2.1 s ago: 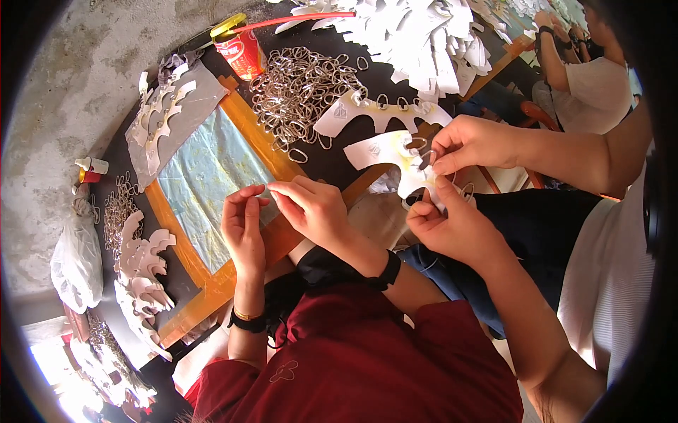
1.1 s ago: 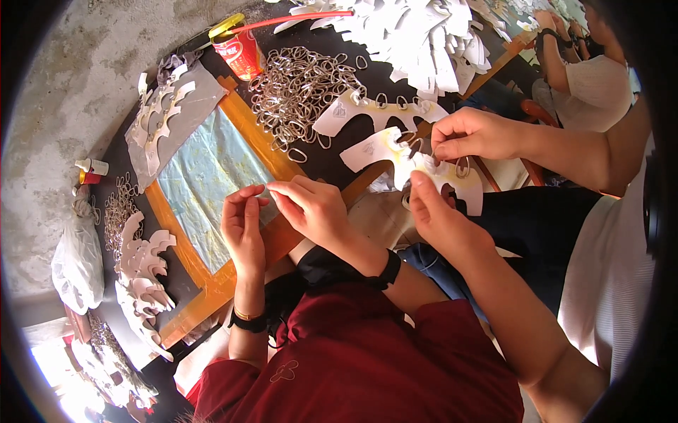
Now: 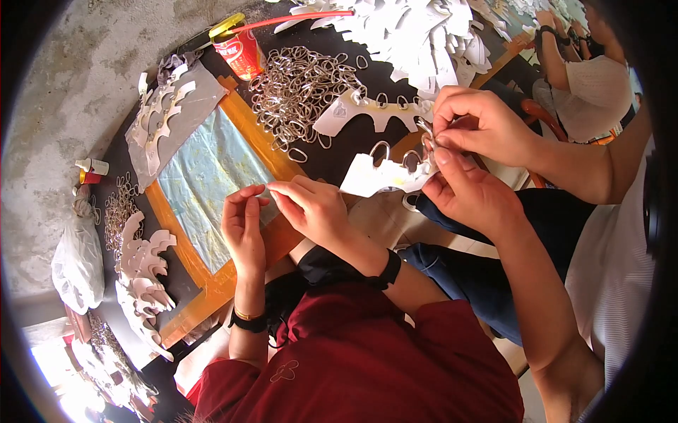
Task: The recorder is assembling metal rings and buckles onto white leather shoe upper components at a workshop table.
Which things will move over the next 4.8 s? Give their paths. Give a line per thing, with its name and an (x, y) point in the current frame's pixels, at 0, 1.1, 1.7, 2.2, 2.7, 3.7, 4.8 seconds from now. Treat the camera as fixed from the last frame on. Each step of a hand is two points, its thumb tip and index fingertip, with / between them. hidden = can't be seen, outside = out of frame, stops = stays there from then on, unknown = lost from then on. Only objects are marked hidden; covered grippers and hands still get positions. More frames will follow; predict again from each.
right hand: (279, 193)/(273, 186) (278, 194)/(273, 187) (279, 194)/(273, 187) (278, 192)/(273, 186) (278, 193)/(272, 186) (278, 212)/(269, 203) (279, 211)/(272, 204)

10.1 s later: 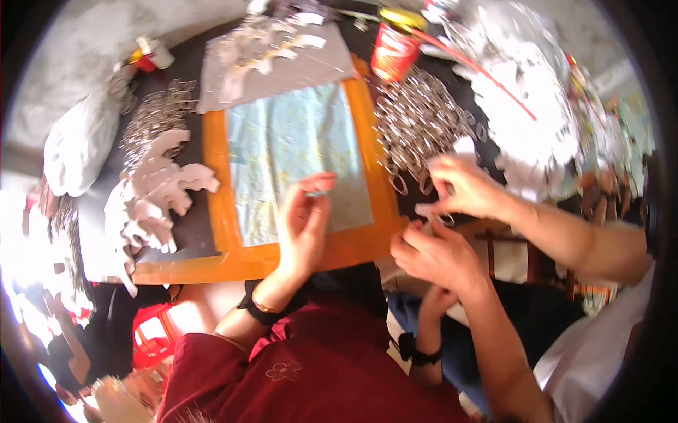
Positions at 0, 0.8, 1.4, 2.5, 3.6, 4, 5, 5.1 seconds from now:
white leather shoe upper piece with metal rings: (443, 196) (443, 196) (443, 196) (443, 196) (443, 196) (411, 244) (338, 141) (330, 127)
left hand: (322, 200)/(327, 187) (347, 206)/(353, 195) (350, 210)/(358, 200) (337, 208)/(344, 201) (334, 209)/(340, 200) (413, 227)/(409, 207) (319, 153)/(325, 138) (307, 138)/(307, 124)
right hand: (428, 272)/(423, 267) (477, 217)/(460, 206) (498, 239)/(483, 224) (494, 223)/(487, 222) (466, 227)/(469, 236) (463, 250)/(462, 257) (348, 161)/(345, 134) (331, 141)/(327, 123)

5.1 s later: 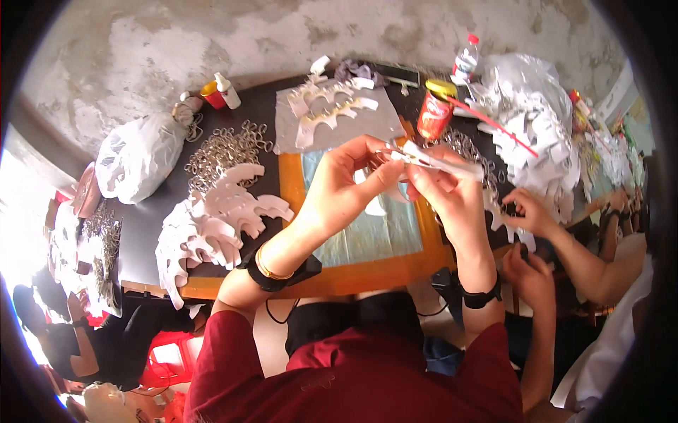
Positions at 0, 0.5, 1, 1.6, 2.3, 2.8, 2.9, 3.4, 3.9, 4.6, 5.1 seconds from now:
white leather shoe upper piece with metal rings: (408, 164) (367, 112) (361, 101) (376, 124) (352, 128) (400, 175) (396, 218) (371, 278) (352, 252) (345, 250) (345, 251)
left hand: (397, 168)/(395, 160) (350, 111)/(355, 109) (305, 116)/(318, 95) (311, 88)/(315, 64) (335, 98)/(336, 90) (353, 164)/(369, 161) (359, 221)/(374, 216) (341, 281)/(347, 286) (322, 265)/(327, 266) (322, 268)/(325, 266) (317, 275)/(324, 278)
right hand: (412, 171)/(408, 160) (388, 69)/(372, 83) (410, 38)/(397, 41) (383, 48)/(377, 67) (332, 67)/(343, 79) (350, 132)/(357, 133) (353, 192)/(360, 188) (387, 262)/(381, 246) (389, 276)/(375, 246) (341, 272)/(340, 266) (340, 270)/(334, 265)

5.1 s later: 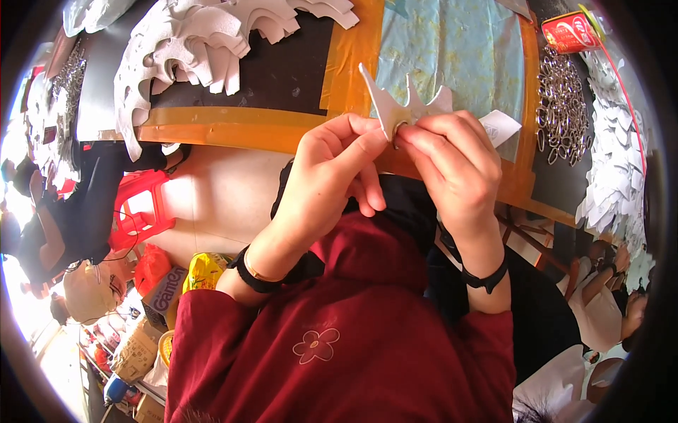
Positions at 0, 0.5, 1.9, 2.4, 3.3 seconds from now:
left hand: (377, 136)/(380, 142) (392, 131)/(383, 120) (372, 146)/(358, 123) (368, 145)/(371, 118) (373, 156)/(379, 120)
right hand: (411, 139)/(413, 130) (414, 143)/(429, 139) (395, 152)/(398, 144) stops

